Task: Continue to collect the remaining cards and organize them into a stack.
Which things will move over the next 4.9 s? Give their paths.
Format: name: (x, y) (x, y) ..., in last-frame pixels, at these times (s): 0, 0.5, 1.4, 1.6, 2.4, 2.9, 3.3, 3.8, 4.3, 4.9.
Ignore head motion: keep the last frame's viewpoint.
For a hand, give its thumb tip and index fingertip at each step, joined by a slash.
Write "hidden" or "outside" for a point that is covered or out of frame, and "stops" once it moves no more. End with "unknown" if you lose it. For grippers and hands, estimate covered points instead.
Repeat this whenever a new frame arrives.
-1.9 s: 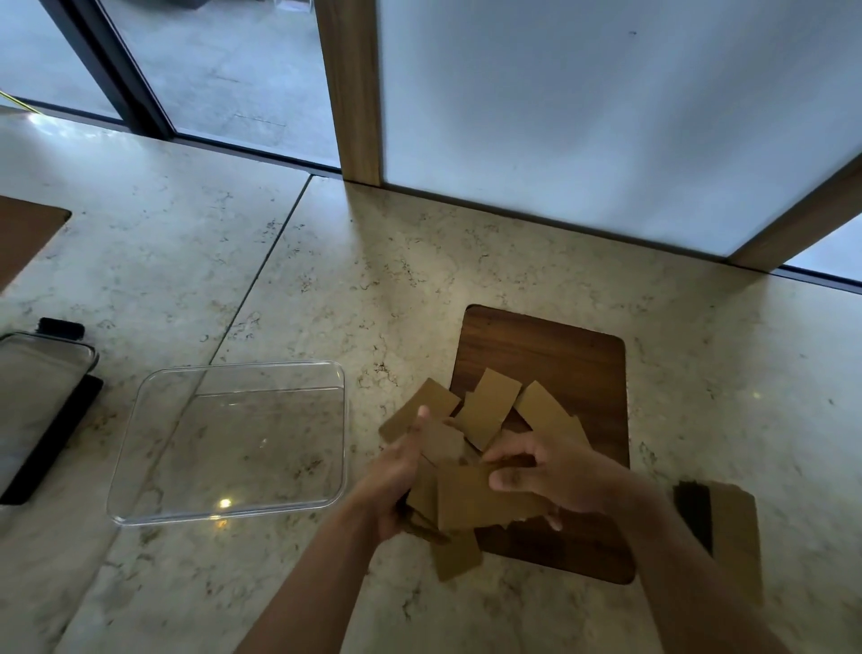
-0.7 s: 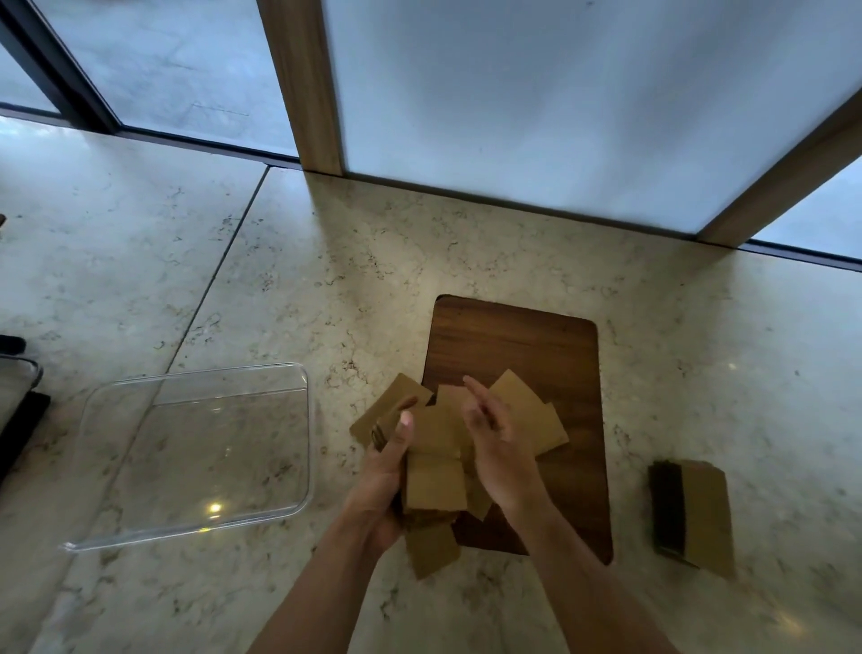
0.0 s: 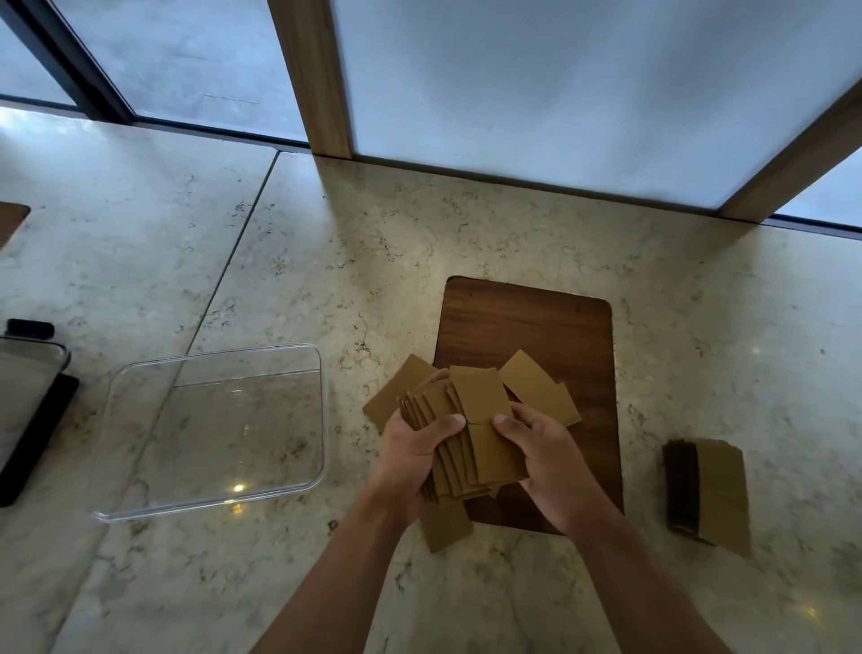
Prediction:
stack of brown cards: (455, 434) (444, 429) (455, 426) (447, 433) (461, 418) (454, 425) (475, 419) (471, 439) (444, 451) (462, 433)
brown card: (529, 382) (529, 382) (529, 382) (529, 382) (529, 382) (560, 367) (496, 411) hidden hidden hidden
brown card: (562, 407) (562, 407) (562, 407) (562, 407) (562, 407) (562, 407) (562, 407) (562, 407) (562, 407) (580, 401)
left hand: (461, 417)/(452, 384) (455, 419)/(435, 373) (447, 388)/(441, 375) (436, 403)/(437, 381) (459, 380)/(473, 385) (469, 385)/(452, 371) (493, 399)/(473, 365) (489, 422)/(476, 384) (459, 443)/(454, 414) (480, 394)/(466, 381)
right hand: (494, 413)/(484, 402) (526, 403)/(517, 385) (475, 420)/(472, 410) (473, 411)/(480, 387) (499, 395)/(485, 397) (554, 379)/(571, 373) (507, 394)/(493, 399) (521, 428)/(493, 434) (502, 422)/(514, 398) (590, 396)/(601, 400)

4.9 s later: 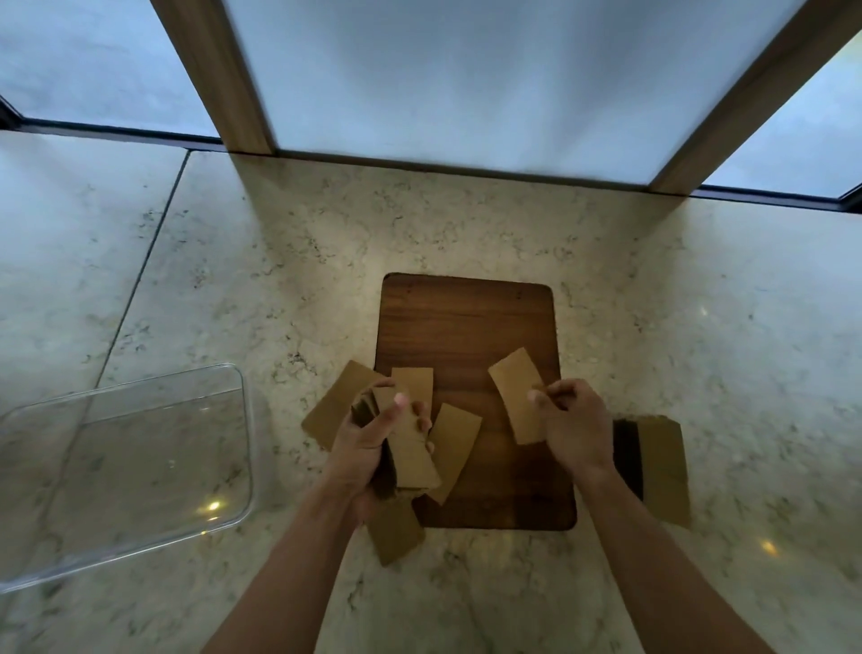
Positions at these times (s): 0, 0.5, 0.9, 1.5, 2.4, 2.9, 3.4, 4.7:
stack of brown cards: (400, 442) (368, 473) (350, 481) (379, 477) (367, 474) (356, 477) (348, 477) (342, 479)
brown card: (521, 394) (364, 476) hidden hidden hidden hidden hidden hidden
brown card: (453, 449) (453, 449) (443, 452) (511, 457) (364, 503) hidden hidden hidden
brown card: hidden hidden (379, 498) (379, 498) (379, 498) (379, 498) (393, 478) hidden
brown card: (414, 392) (414, 392) (414, 392) (414, 392) (414, 392) (414, 392) (414, 392) (432, 402)
left hand: (413, 401)/(403, 386) (370, 446)/(359, 420) (337, 433)/(347, 415) (379, 429)/(390, 417) (374, 435)/(389, 424) (358, 465)/(374, 429) (357, 436)/(356, 419) (333, 448)/(354, 406)
right hand: (534, 386)/(545, 389) (392, 455)/(406, 467) (436, 471)/(474, 425) (527, 417)/(540, 405) (419, 454)/(390, 465) (461, 413)/(452, 403) (441, 427)/(440, 430) (429, 403)/(448, 379)

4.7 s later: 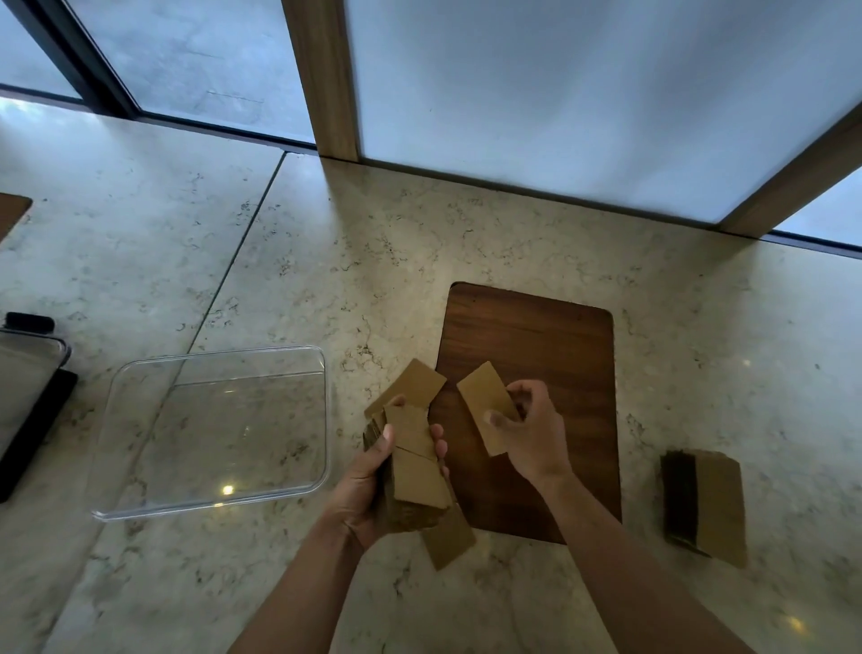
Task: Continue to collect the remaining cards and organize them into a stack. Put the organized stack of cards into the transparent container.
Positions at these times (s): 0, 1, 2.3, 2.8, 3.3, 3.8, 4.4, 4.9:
stack of brown cards: (409, 465) (443, 471) (422, 576) (353, 597) (368, 582) (371, 623) (469, 498) (522, 450)
brown card: (489, 407) (455, 475) hidden hidden hidden hidden hidden hidden
brown card: (408, 390) (408, 390) (438, 569) hidden hidden hidden hidden hidden
brown card: (447, 538) (447, 538) hidden (426, 504) (426, 544) (379, 618) hidden hidden
left hand: (410, 433)/(421, 400) (456, 456)/(463, 420) (438, 538)/(461, 517) (357, 567)/(360, 516) (369, 558)/(384, 515) (372, 578)/(422, 557) (491, 512)/(484, 432) (498, 435)/(490, 396)
right hand: (488, 408)/(508, 387) (481, 444)/(475, 468) (433, 566)/(415, 482) (419, 531)/(453, 499) (442, 515)/(434, 508) (365, 590)/(395, 500) (488, 521)/(465, 503) (522, 481)/(557, 421)

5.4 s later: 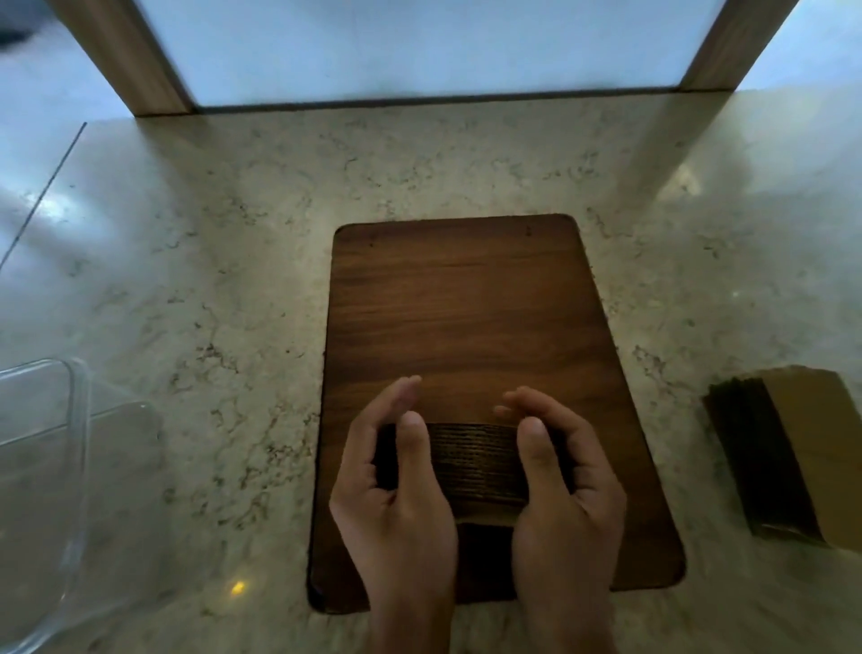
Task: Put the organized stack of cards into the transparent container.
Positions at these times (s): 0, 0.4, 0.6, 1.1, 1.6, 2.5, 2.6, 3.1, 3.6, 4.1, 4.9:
stack of brown cards: (471, 468) (481, 470) (473, 469) (546, 440) outside outside outside outside (849, 447) (585, 404) (463, 416)
left hand: (401, 408)/(407, 381) (406, 417)/(421, 391) (410, 418)/(430, 399) (385, 414)/(382, 361) (830, 392)/(716, 335) outside/(785, 326) outside/(785, 325) (751, 349)/(665, 345) (747, 342)/(822, 406) (483, 422)/(519, 394) (467, 397)/(438, 337)
right hand: (529, 414)/(522, 397) (539, 421)/(518, 403) (463, 490)/(459, 403) (515, 479)/(532, 409) outside outside/(839, 387) outside/(845, 388) outside/(858, 417) outside/(792, 463) (593, 518)/(589, 308) (457, 501)/(440, 321)

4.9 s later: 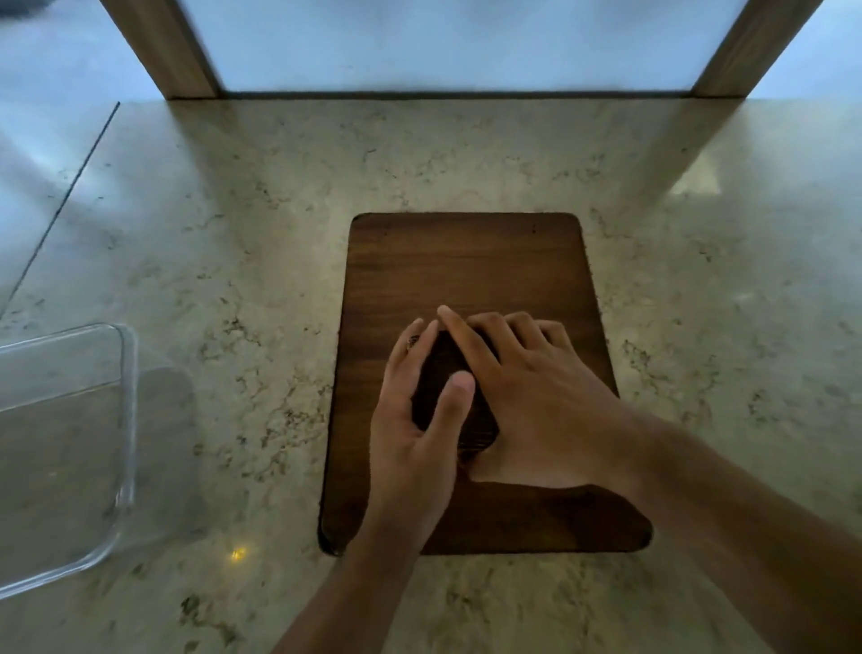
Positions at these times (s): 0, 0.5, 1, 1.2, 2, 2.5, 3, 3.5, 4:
stack of brown cards: (461, 391) (501, 391) (490, 393) (479, 396) (361, 394) outside outside outside outside
left hand: (465, 373)/(442, 320) (447, 364)/(442, 327) (450, 355)/(436, 333) (446, 356)/(435, 335) (202, 410)/(190, 336) outside outside outside outside
right hand: (451, 464)/(445, 306) (565, 362)/(548, 303) (490, 421)/(496, 324) (475, 490)/(454, 313) (314, 455)/(380, 317) outside outside outside outside

